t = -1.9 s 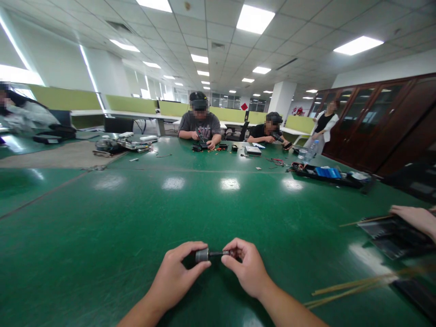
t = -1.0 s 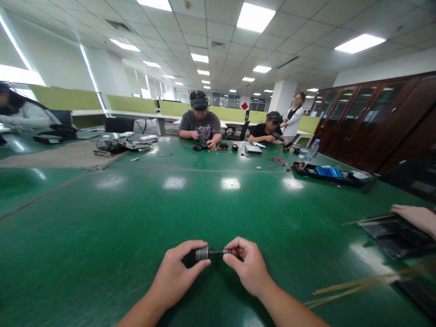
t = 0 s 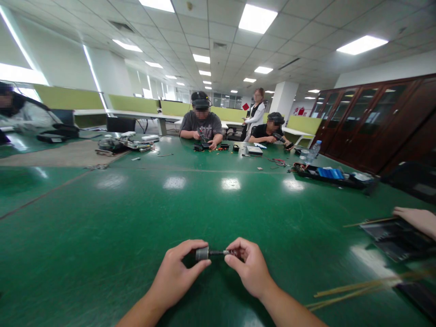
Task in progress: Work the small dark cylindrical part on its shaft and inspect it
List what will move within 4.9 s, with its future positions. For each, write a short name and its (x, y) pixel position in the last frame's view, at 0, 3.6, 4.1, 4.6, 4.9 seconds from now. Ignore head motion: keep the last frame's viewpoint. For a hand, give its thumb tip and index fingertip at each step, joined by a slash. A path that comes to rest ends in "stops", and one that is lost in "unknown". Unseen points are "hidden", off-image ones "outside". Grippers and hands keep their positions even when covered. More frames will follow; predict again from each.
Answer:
dark cylindrical part with gray collar and shaft: hidden hidden hidden (156, 259) (206, 251)
right hand: (227, 256)/(227, 254) (216, 287)/(209, 284) (216, 287)/(208, 284) (221, 272)/(217, 267) (222, 266)/(222, 241)

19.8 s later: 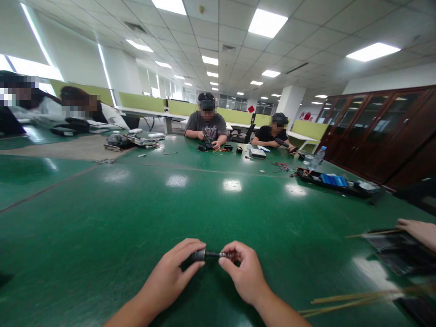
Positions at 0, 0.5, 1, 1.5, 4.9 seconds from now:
right hand: (224, 260)/(223, 257) (224, 259)/(224, 256) (223, 258)/(223, 256) (223, 258)/(223, 256) (215, 277)/(206, 280)

